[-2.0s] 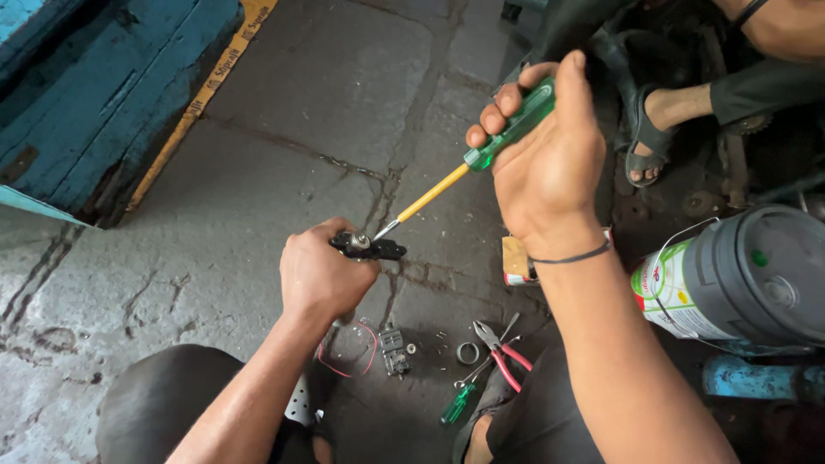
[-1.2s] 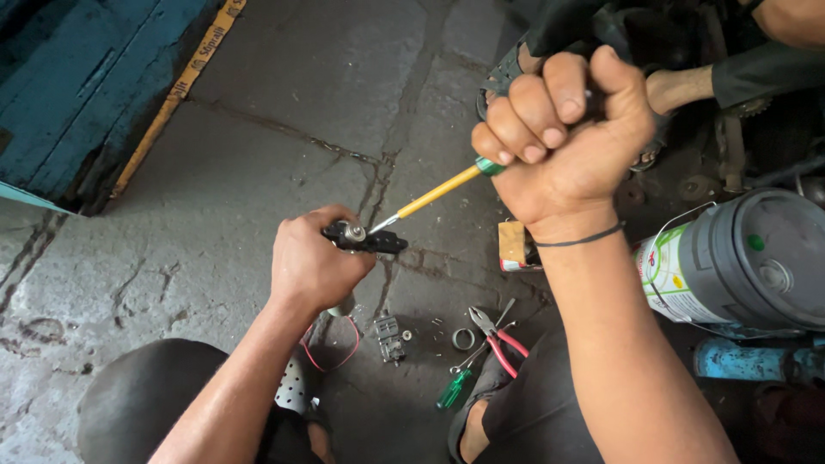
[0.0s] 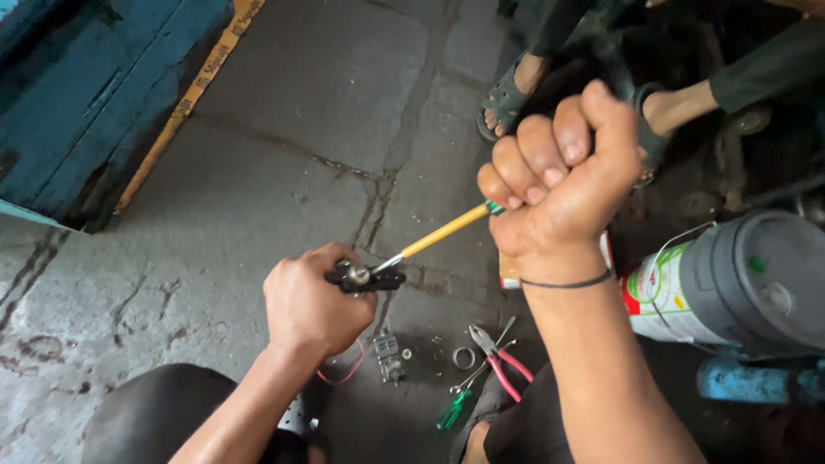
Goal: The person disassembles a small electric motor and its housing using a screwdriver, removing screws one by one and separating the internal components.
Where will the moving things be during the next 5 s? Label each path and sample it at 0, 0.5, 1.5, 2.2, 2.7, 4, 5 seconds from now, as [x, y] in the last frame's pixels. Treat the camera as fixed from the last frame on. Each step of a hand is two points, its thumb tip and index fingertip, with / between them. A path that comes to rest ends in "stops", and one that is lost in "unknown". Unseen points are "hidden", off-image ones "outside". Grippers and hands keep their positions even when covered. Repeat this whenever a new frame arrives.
screwdriver with green handle and yellow shaft: [480, 213] [465, 207] [475, 193] [473, 193] [462, 208] [457, 189] [546, 161]
silver electric motor with black bracket: [360, 280] [366, 284] [364, 278] [366, 283] [368, 296] [375, 297] [323, 253]
left hand: [366, 280]/[358, 269] [379, 285]/[360, 280] [378, 278]/[368, 270] [373, 279]/[364, 273] [372, 293]/[362, 282] [381, 306]/[374, 288] [355, 281]/[348, 259]
right hand: [599, 81]/[576, 154] [559, 81]/[557, 153] [659, 27]/[573, 122] [623, 37]/[579, 96] [587, 59]/[551, 121] [566, 27]/[563, 110] [572, 135]/[518, 147]

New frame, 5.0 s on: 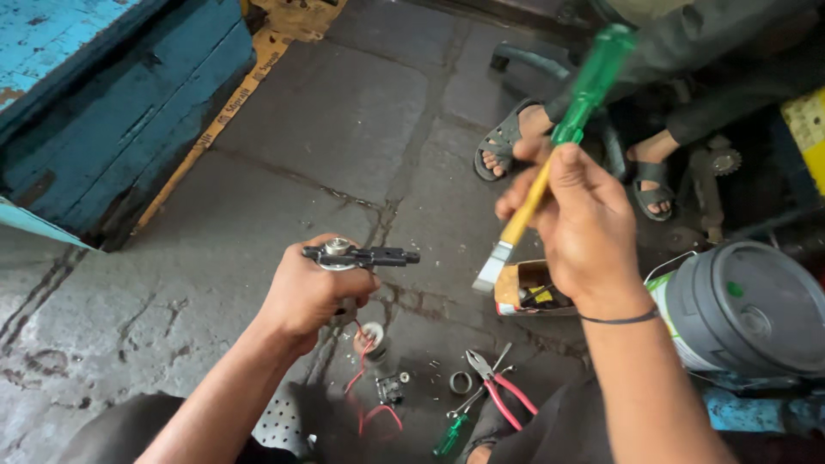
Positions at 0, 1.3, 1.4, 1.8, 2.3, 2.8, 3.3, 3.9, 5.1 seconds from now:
screwdriver with green handle and yellow shaft: [547, 174] [484, 234] [491, 223] [460, 228] [431, 240] [407, 258] [445, 269] [392, 289] [419, 290]
silver electric motor with black bracket: [343, 259] [291, 265] [289, 263] [298, 266] [312, 268] [317, 276] [339, 273] [288, 223] [291, 234]
left hand: [372, 285]/[365, 265] [281, 233]/[287, 232] [276, 231]/[282, 232] [291, 230]/[295, 232] [309, 235]/[320, 237] [313, 236]/[322, 238] [342, 245]/[358, 235] [305, 232]/[291, 217] [315, 247]/[312, 222]
right hand: [569, 151]/[522, 162] [498, 218]/[476, 232] [523, 208]/[489, 217] [505, 216]/[472, 220] [468, 232]/[442, 231] [442, 263]/[424, 258] [403, 273]/[388, 249] [420, 333]/[410, 287] [449, 319]/[431, 289]

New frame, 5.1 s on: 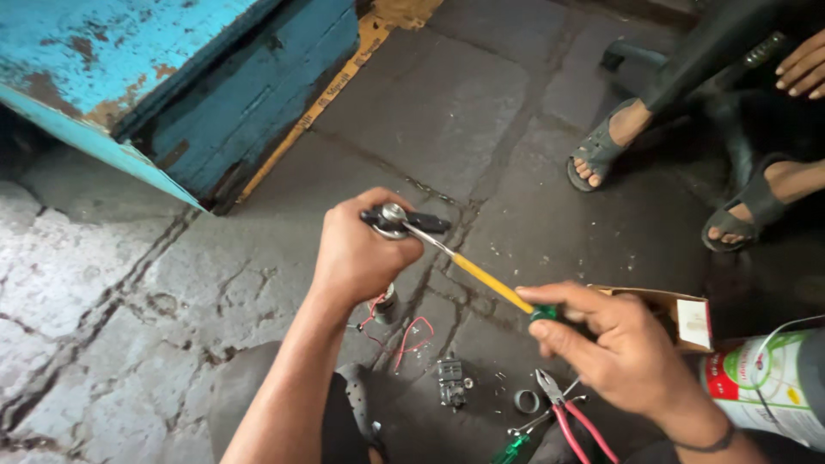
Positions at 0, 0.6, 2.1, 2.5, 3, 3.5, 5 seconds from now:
screwdriver with green handle and yellow shaft: [511, 296] [520, 300] [502, 308] [490, 301] [505, 300] [472, 310] [497, 305]
silver electric motor with black bracket: [393, 223] [398, 234] [397, 229] [394, 223] [404, 238] [398, 238] [402, 247]
left hand: [415, 238]/[413, 214] [411, 253]/[409, 234] [416, 246]/[413, 228] [421, 239]/[417, 220] [413, 232]/[432, 220] [393, 197]/[410, 216] [389, 178]/[424, 230]
right hand: [539, 332]/[523, 297] [553, 337]/[533, 301] [522, 352]/[510, 305] [513, 349]/[507, 308] [526, 341]/[513, 299] [485, 348]/[485, 302] [516, 344]/[502, 301]

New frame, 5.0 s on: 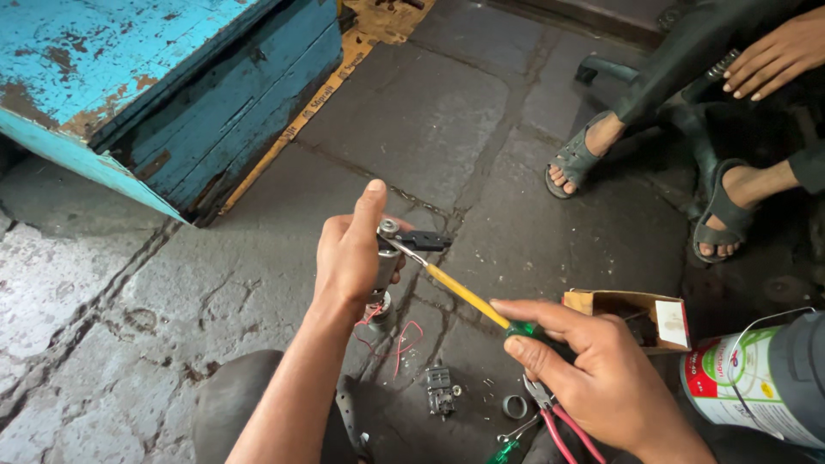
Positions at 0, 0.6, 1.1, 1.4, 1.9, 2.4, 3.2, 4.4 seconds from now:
screwdriver with green handle and yellow shaft: [483, 307] [459, 306] [486, 301] [473, 307] [481, 306] [461, 303] [480, 301] [487, 307]
silver electric motor with black bracket: [388, 251] [376, 247] [385, 253] [387, 254] [392, 254] [380, 245] [404, 238] [399, 243]
left hand: [375, 183]/[410, 235] [368, 189]/[393, 218] [383, 202]/[405, 231] [387, 205]/[407, 232] [391, 205]/[404, 234] [369, 190]/[396, 215] [406, 202]/[405, 238] [381, 180]/[408, 229]
right hand: [503, 345]/[488, 303] [483, 349]/[473, 304] [511, 341]/[498, 305] [495, 349]/[484, 310] [503, 343]/[487, 305] [482, 342]/[473, 298] [506, 326]/[488, 306] [506, 346]/[503, 318]

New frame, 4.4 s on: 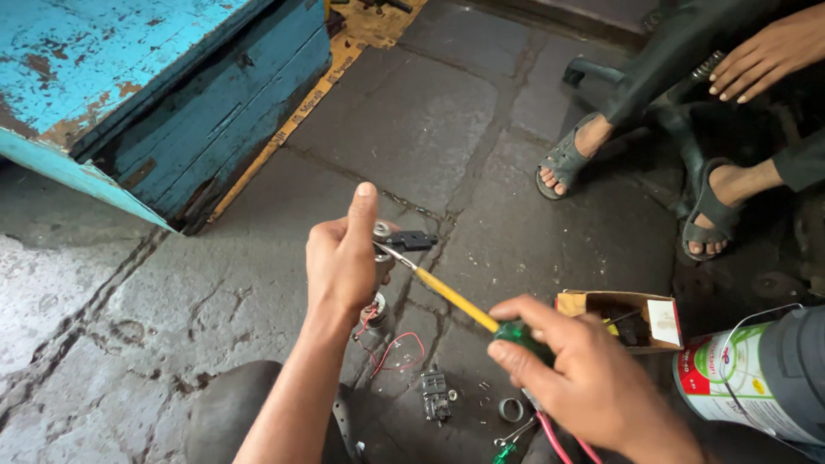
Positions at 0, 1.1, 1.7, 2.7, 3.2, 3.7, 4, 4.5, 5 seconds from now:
screwdriver with green handle and yellow shaft: [474, 313] [454, 313] [515, 319] [474, 327] [508, 321] [481, 323] [471, 319] [466, 323] [488, 320]
silver electric motor with black bracket: [384, 251] [379, 248] [375, 256] [388, 254] [372, 260] [381, 257] [386, 257] [368, 257] [393, 258]
left hand: [363, 189]/[393, 236] [350, 190]/[399, 231] [340, 199]/[395, 228] [382, 213]/[399, 230] [356, 196]/[392, 233] [374, 201]/[398, 234] [387, 209]/[400, 232] [350, 198]/[381, 227] [396, 219]/[401, 243]
right hand: [494, 353]/[491, 323] [467, 352]/[471, 318] [553, 349]/[530, 317] [492, 359]/[483, 317] [534, 353]/[515, 316] [512, 358]/[492, 324] [498, 353]/[481, 311] [494, 357]/[477, 316] [512, 359]/[502, 314]

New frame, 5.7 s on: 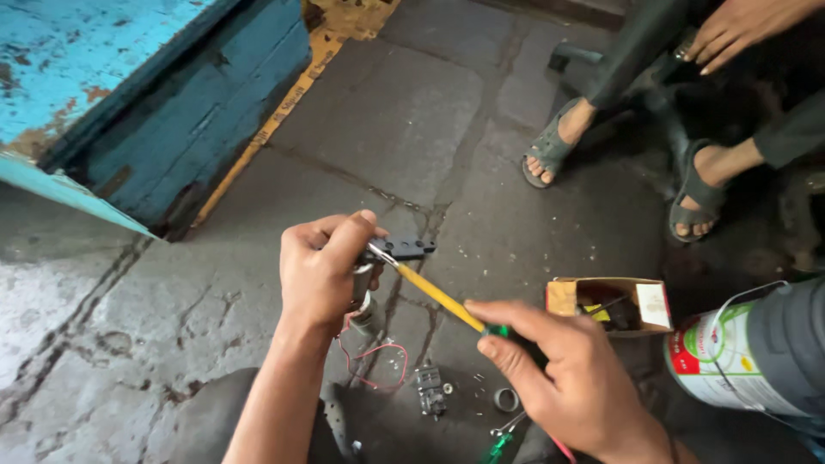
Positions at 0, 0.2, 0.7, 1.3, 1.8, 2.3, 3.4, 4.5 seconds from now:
screwdriver with green handle and yellow shaft: [462, 312] [475, 316] [454, 309] [450, 307] [482, 307] [503, 255] [464, 266] [478, 243]
silver electric motor with black bracket: [369, 260] [360, 259] [362, 252] [374, 253] [390, 245] [370, 261] [391, 264] [415, 261]
left hand: [368, 209]/[384, 237] [350, 196]/[382, 234] [352, 195]/[378, 224] [361, 198]/[379, 227] [386, 202]/[391, 233] [338, 184]/[387, 230] [367, 228]/[402, 227] [412, 233]/[429, 226]
right hand: [482, 343]/[474, 306] [502, 349]/[485, 312] [479, 339]/[468, 305] [461, 334]/[454, 290] [499, 337]/[481, 295] [532, 301]/[514, 273] [491, 308]/[491, 263] [514, 284]/[514, 258]

